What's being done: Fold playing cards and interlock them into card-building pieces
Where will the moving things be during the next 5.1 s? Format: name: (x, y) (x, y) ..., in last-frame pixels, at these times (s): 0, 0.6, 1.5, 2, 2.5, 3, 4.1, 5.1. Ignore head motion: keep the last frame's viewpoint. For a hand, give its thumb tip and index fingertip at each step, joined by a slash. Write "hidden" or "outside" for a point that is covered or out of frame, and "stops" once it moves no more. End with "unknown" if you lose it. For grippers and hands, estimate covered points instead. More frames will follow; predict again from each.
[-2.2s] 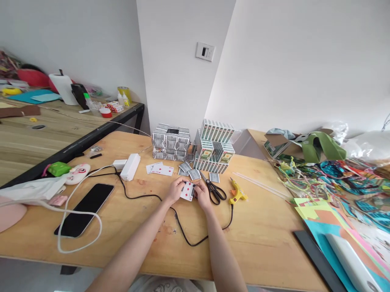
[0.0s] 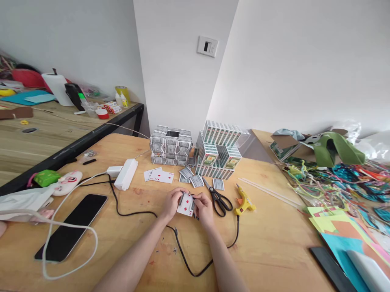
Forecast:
red diamond playing card: (186, 204) (187, 201) (189, 204) (189, 205) (188, 206) (191, 207) (195, 198) (196, 198)
left hand: (182, 193)/(188, 195) (187, 192)/(186, 196) (191, 194)/(191, 200) (193, 196)/(191, 200) (189, 195)/(189, 201) (192, 198)/(189, 206) (191, 200)/(195, 197) (191, 201)/(197, 197)
right hand: (194, 198)/(195, 200) (195, 197)/(195, 198) (194, 199)/(188, 207) (193, 199)/(189, 208) (193, 198)/(189, 209) (193, 200)/(191, 213) (202, 199)/(196, 195) (204, 200)/(199, 198)

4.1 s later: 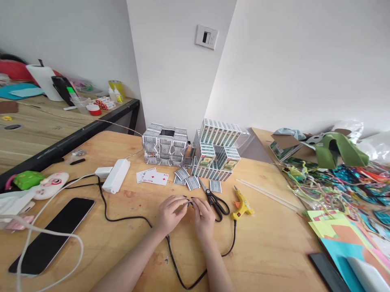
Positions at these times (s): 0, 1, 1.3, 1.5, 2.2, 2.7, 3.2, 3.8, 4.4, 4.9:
red diamond playing card: (190, 203) (191, 203) (193, 202) (190, 204) (186, 192) (191, 203) (190, 205) (186, 195) (192, 196) (186, 201)
left hand: (185, 205)/(190, 202) (185, 206)/(192, 202) (183, 208)/(192, 201) (183, 206)/(190, 199) (180, 196)/(181, 201) (184, 201)/(183, 204) (185, 203)/(180, 210) (180, 198)/(180, 200) (186, 206)/(191, 203) (181, 197)/(182, 194)
right hand: (197, 204)/(191, 200) (200, 205)/(194, 203) (200, 203)/(195, 203) (197, 203)/(194, 201) (194, 204)/(194, 195) (194, 204)/(194, 202) (193, 206)/(194, 205) (204, 196)/(199, 196) (193, 203)/(190, 200) (185, 206)/(184, 205)

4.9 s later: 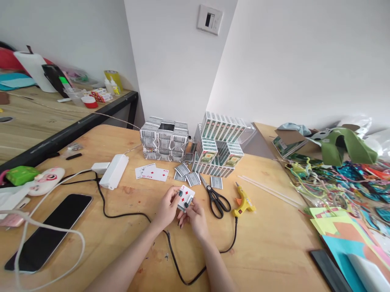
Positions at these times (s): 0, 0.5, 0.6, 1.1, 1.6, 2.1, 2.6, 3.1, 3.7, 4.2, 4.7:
red diamond playing card: (186, 198) (184, 200) (184, 201) (184, 203) (186, 204) (187, 206) (187, 207) (183, 214) (186, 208) stops
left hand: (181, 194)/(183, 190) (180, 194)/(181, 191) (180, 195)/(181, 190) (180, 196)/(180, 192) (183, 199)/(186, 194) (183, 198)/(184, 196) (183, 200)/(186, 200) (180, 203)/(184, 205) (183, 197)/(185, 194) (186, 199)/(187, 199) (182, 197)/(186, 199)
right hand: (185, 204)/(184, 202) (190, 201)/(185, 204) (190, 201)/(186, 205) (190, 202)/(187, 196) (194, 203)/(190, 198) (194, 203)/(192, 200) (195, 203)/(193, 203) (189, 200)/(187, 208) (194, 200)/(191, 210) (189, 202)/(182, 201) (188, 202)/(182, 204)

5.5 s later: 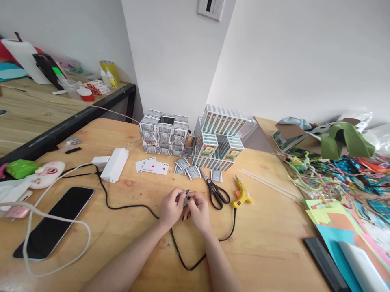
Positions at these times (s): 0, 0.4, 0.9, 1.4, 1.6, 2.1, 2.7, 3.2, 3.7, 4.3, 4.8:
red diamond playing card: (185, 200) (185, 201) (190, 195) (189, 196) (190, 196) (192, 196) (191, 193) (189, 193) (188, 194) (187, 195) (192, 196)
left hand: (185, 193)/(185, 198) (182, 190)/(184, 194) (187, 194)/(190, 190) (186, 197)/(190, 191) (185, 198)/(190, 191) (183, 200)/(191, 193) (185, 194)/(189, 191) (183, 193)/(187, 190) (183, 194)/(187, 191) (181, 191)/(185, 188) (185, 197)/(188, 189)
right hand: (188, 199)/(186, 200) (189, 203)/(184, 197) (196, 193)/(193, 193) (195, 193)/(192, 192) (196, 193)/(195, 194) (201, 197)/(195, 193) (197, 195)/(196, 187) (196, 196)/(194, 187) (196, 196)/(192, 191) (195, 195)/(192, 191) (199, 192)/(198, 192)

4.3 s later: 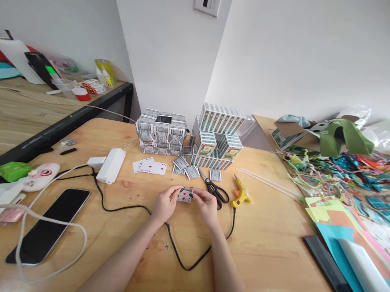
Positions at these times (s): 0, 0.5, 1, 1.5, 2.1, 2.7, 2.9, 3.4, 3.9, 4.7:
left hand: (179, 191)/(183, 189) (184, 197)/(187, 189) (183, 199)/(188, 189) (183, 199)/(189, 193) (184, 194)/(185, 188) (179, 193)/(184, 189) (181, 196)/(187, 193) (184, 195)/(186, 192) (182, 196)/(186, 190) (179, 193)/(185, 189)

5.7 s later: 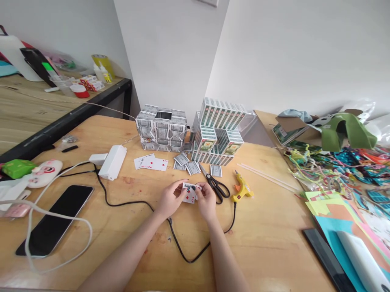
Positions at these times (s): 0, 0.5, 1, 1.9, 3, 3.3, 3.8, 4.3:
right hand: (196, 187)/(196, 188) (196, 190)/(192, 189) (198, 191)/(193, 190) (202, 194)/(196, 186) (193, 188)/(188, 186) (194, 187)/(190, 188) (195, 189)/(192, 184) (194, 191)/(190, 186)

